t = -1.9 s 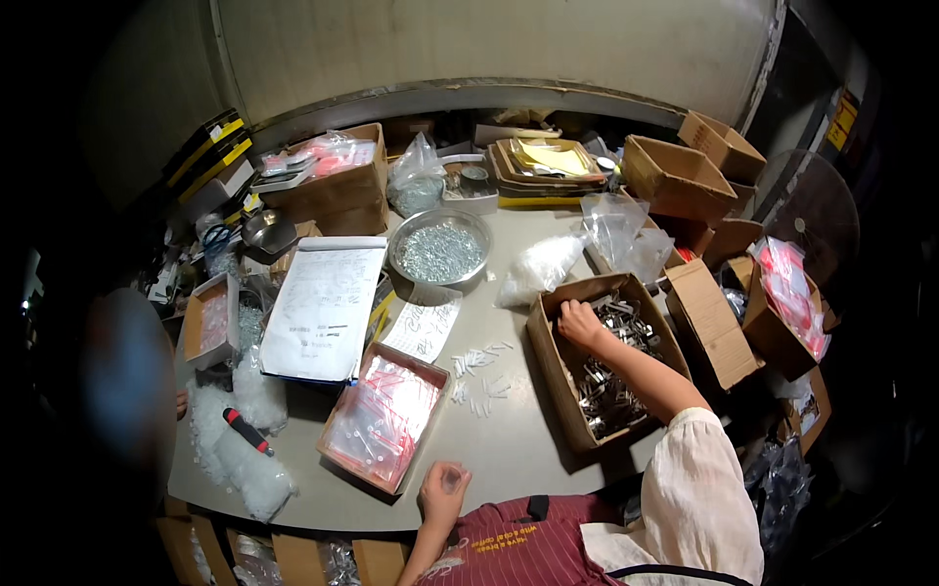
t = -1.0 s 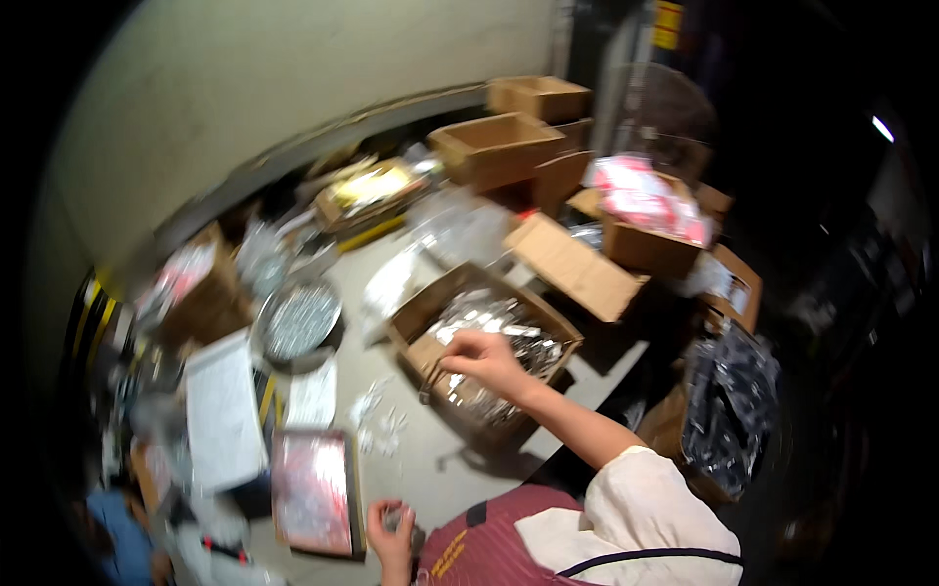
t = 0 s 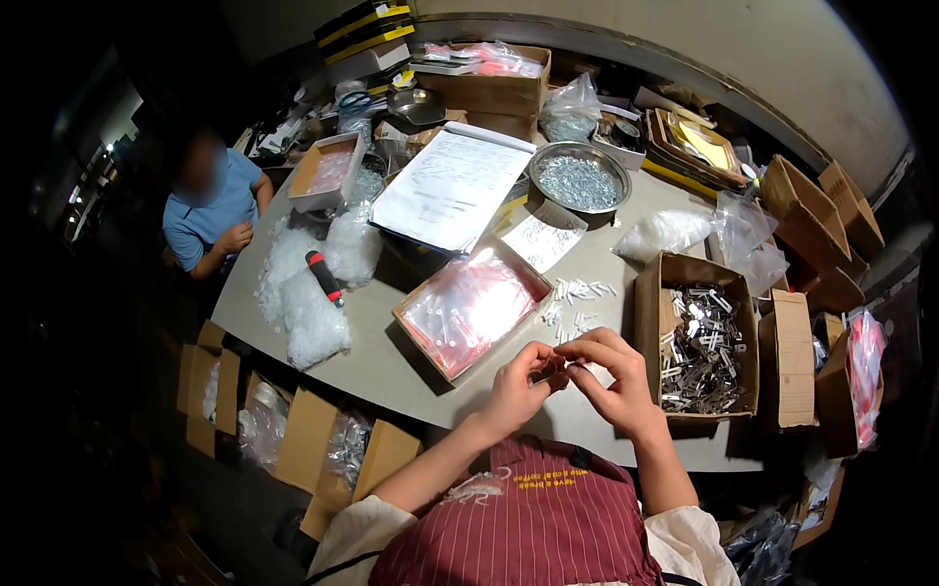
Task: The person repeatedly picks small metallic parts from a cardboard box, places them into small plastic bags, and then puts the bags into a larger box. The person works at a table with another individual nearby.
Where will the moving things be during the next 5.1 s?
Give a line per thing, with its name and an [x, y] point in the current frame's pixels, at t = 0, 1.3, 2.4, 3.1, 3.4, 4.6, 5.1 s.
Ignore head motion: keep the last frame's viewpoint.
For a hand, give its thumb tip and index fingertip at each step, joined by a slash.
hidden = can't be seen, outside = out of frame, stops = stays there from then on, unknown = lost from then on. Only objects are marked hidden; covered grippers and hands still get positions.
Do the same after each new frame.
small clear zip bag: [547, 377] [545, 359] [536, 390] [513, 386] [519, 377] [296, 424] hidden
flat metal brackets: [553, 368] [543, 366] [537, 397] [515, 394] [526, 391] [292, 424] hidden
small clear zip bag: hidden hidden hidden hidden hidden [510, 300] [457, 381]
left hand: [558, 376]/[557, 359] [510, 370]/[529, 354] [524, 378]/[518, 370] [495, 371]/[500, 362] [508, 400]/[513, 386] [299, 438]/[299, 427] [408, 435]/[375, 408]
right hand: [571, 370]/[564, 353] [574, 336]/[571, 331] [535, 380]/[540, 374] [538, 385]/[538, 385] [552, 363]/[548, 367] [513, 280]/[507, 280] [458, 383]/[434, 347]

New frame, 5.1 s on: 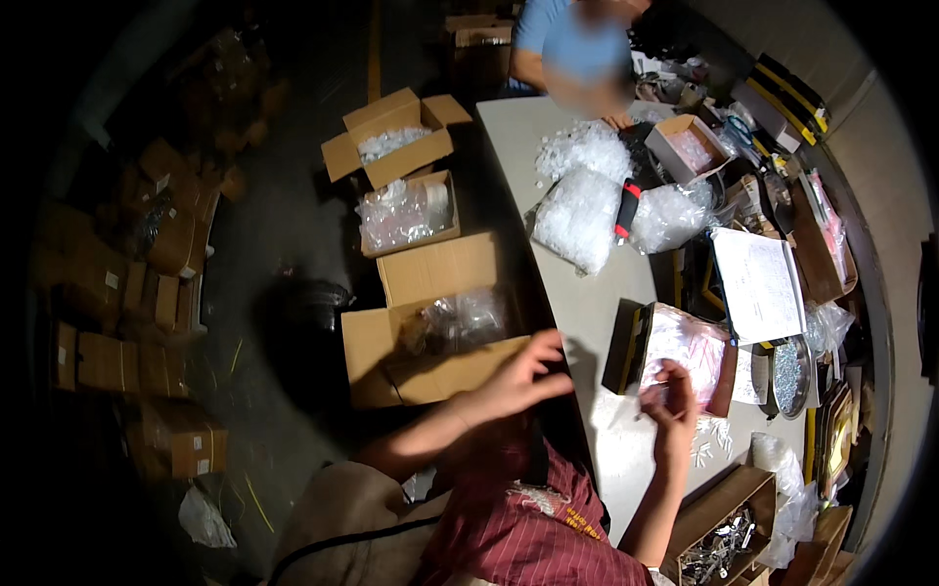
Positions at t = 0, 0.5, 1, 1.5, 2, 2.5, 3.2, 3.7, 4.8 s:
small clear zip bag: [646, 401] [594, 421] [605, 455] [618, 453] [622, 436] [641, 443] [647, 455] [636, 463] [637, 450]
white plastic wall plugs: hidden hidden hidden hidden [691, 463] [692, 440] [687, 464] hidden hidden
left hand: [566, 388]/[563, 338] [578, 416]/[586, 403] [613, 437]/[615, 432] [633, 439]/[627, 430] [616, 439]/[634, 426] [640, 456]/[654, 437] [643, 463]/[658, 456] [636, 470]/[648, 463] [642, 463]/[643, 455]
right hand: [644, 403]/[662, 365] [616, 435]/[637, 410] [617, 450]/[630, 439] [627, 455]/[641, 441] [613, 478]/[621, 446] [675, 441]/[682, 450] [670, 478]/[685, 468] [643, 506]/[659, 480] [733, 504]/[735, 501]

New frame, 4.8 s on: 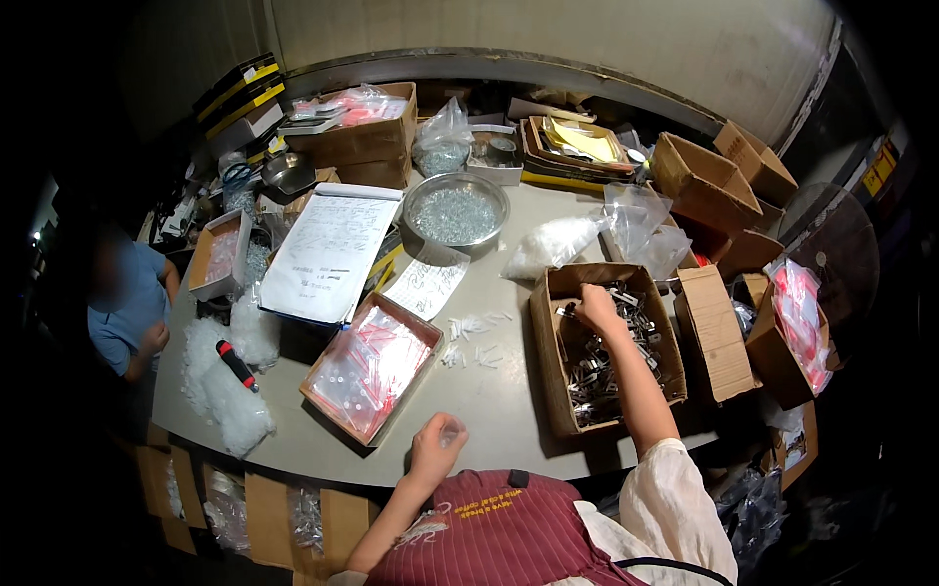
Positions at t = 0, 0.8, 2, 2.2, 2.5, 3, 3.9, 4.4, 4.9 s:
small clear zip bag: [448, 435] [475, 412] [455, 423] [445, 437] [401, 460] [334, 480] hidden hidden hidden
flat metal brackets: [566, 309] [503, 366] [447, 426] [441, 444] [403, 470] hidden hidden hidden hidden
small clear zip bag: hidden hidden hidden hidden hidden hidden [373, 448] [423, 454] [441, 469]
left hand: [464, 433]/[457, 429] [493, 418]/[483, 407] [439, 407]/[438, 404] [427, 420]/[425, 421] [389, 450]/[387, 446] [315, 478]/[316, 483] [370, 456]/[366, 438] [413, 457]/[419, 443] [433, 457]/[432, 456]
right hand: [583, 304]/[583, 299] [520, 370]/[512, 354] [461, 402]/[466, 389] [443, 422]/[445, 411] [408, 454]/[402, 445] [350, 468]/[348, 458] [400, 447]/[380, 436] [480, 390]/[492, 385] [498, 399]/[496, 392]

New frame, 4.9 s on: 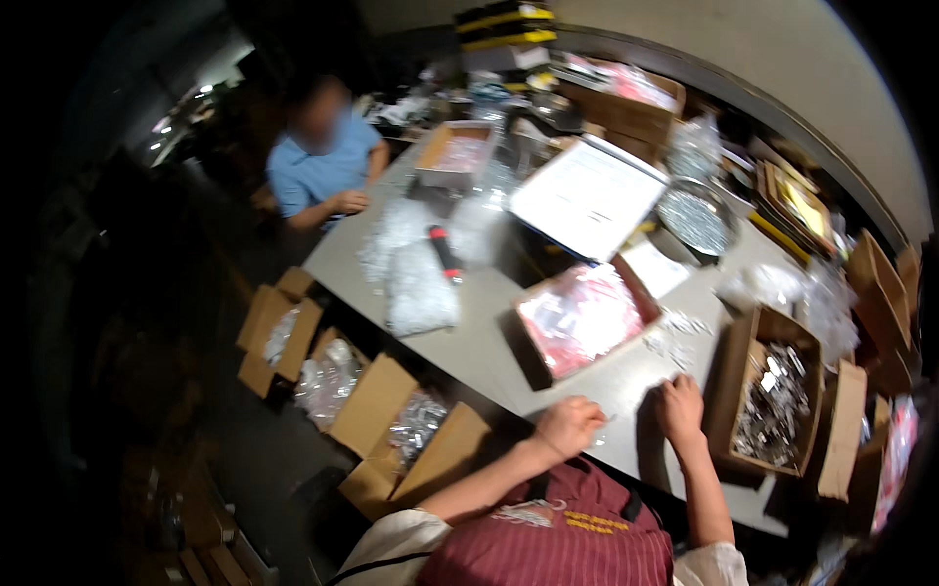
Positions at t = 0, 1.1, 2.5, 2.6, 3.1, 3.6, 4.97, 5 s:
small clear zip bag: [599, 434] [613, 416] [637, 395] [635, 394] [644, 403] [709, 418] [673, 395] [677, 395]
flat metal brackets: hidden hidden [729, 361] [733, 371] [729, 388] [743, 412] [702, 393] [702, 395]
left hand: [599, 420]/[598, 419] [610, 426]/[616, 409] [649, 405]/[648, 393] [649, 405]/[647, 393] [657, 411]/[656, 400] [716, 414]/[735, 394] [688, 404]/[682, 392] [688, 403]/[684, 391]
right hand: [663, 399]/[665, 391] [631, 433]/[625, 418] [739, 359]/[739, 357] [740, 379]/[742, 379] [726, 407]/[729, 403] [730, 418]/[736, 416] [715, 402]/[719, 401] [714, 399]/[718, 400]

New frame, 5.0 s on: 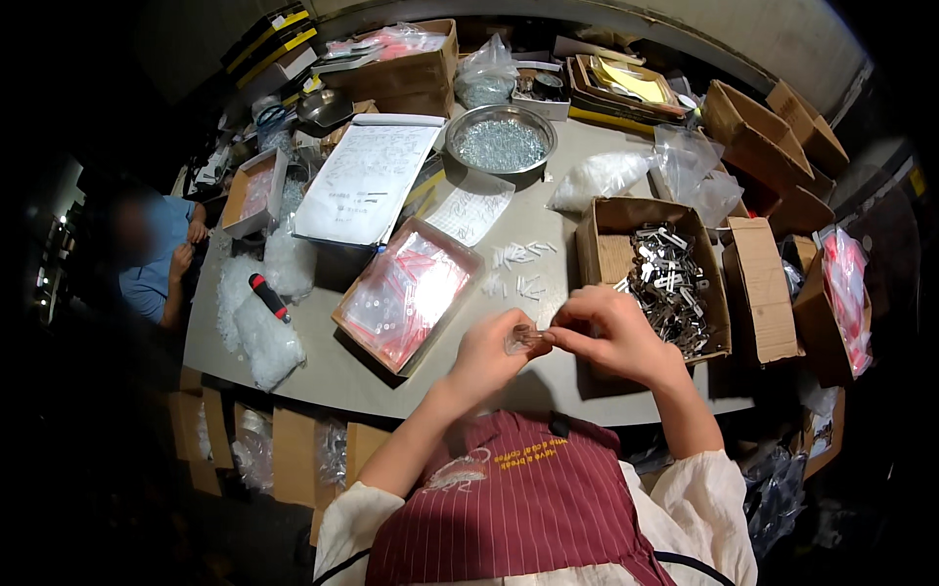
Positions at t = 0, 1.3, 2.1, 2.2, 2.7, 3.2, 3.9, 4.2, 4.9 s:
small clear zip bag: [521, 340] [391, 402] hidden hidden hidden hidden hidden hidden hidden
small clear zip bag: hidden hidden hidden hidden hidden hidden [418, 292] [404, 326] [482, 370]
large open cardboard box with flaps: [329, 460] [329, 460] [317, 475] [321, 473] [341, 469] [334, 458] stops
left hand: [537, 343]/[528, 332] [380, 396]/[378, 394] [373, 489]/[367, 485] [393, 493]/[388, 492] [438, 483]/[433, 489] [369, 443]/[345, 423] [407, 491]/[392, 478] [379, 402]/[356, 380] [460, 348]/[465, 339]
right hand: [549, 336]/[560, 331] [407, 394]/[398, 389] [447, 336]/[440, 330] [442, 338]/[433, 333] [441, 354]/[427, 349] [462, 296]/[443, 282] [415, 280]/[415, 276] [419, 307]/[419, 307] [494, 358]/[497, 351]

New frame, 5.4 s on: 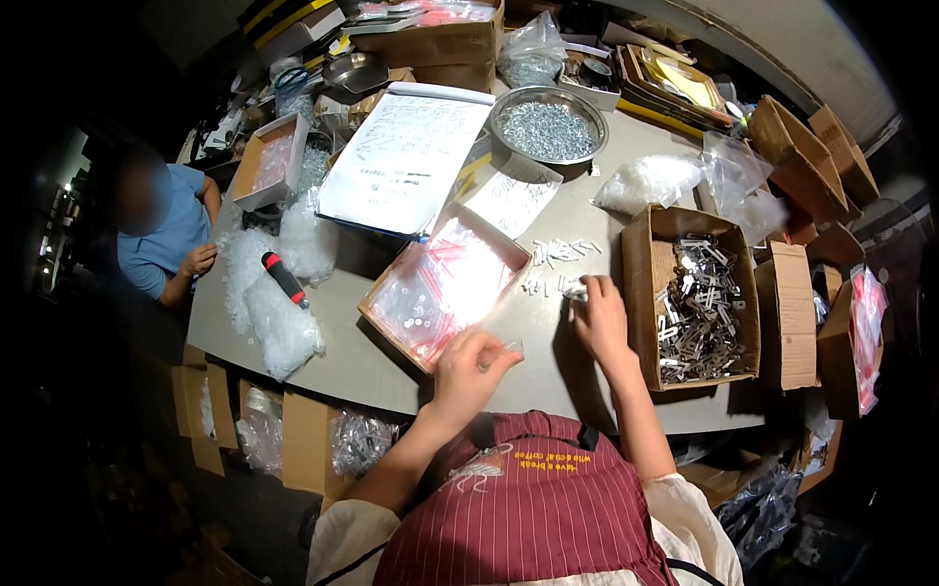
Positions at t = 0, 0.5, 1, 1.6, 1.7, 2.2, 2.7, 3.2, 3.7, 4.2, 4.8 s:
small clear zip bag: [506, 352] [533, 352] [541, 371] [541, 366] [529, 365] [539, 364] [523, 366] [528, 377] [508, 382] stops
white plastic wall plugs: [575, 292] [559, 341] hidden hidden hidden hidden hidden hidden hidden hidden hidden
flat metal brackets: hidden hidden hidden hidden hidden hidden hidden [674, 243] [642, 247] [643, 258] [649, 261]
left hand: [516, 357]/[494, 356] [533, 364]/[527, 344] [538, 371]/[553, 337] [553, 372]/[545, 361] [543, 368]/[536, 358] [552, 370]/[548, 356] [534, 368]/[530, 356] [543, 381]/[540, 372] [522, 387]/[518, 378] [534, 383]/[532, 374] [534, 383]/[529, 375]
right hand: [578, 302]/[587, 280] [566, 355]/[570, 341] [574, 406]/[541, 374] [681, 239]/[683, 239] [678, 241]/[680, 243] [681, 239]/[685, 241] [696, 234]/[701, 230] [694, 244]/[694, 238] [644, 254]/[647, 249] [645, 258]/[651, 254] [660, 260]/[662, 254]

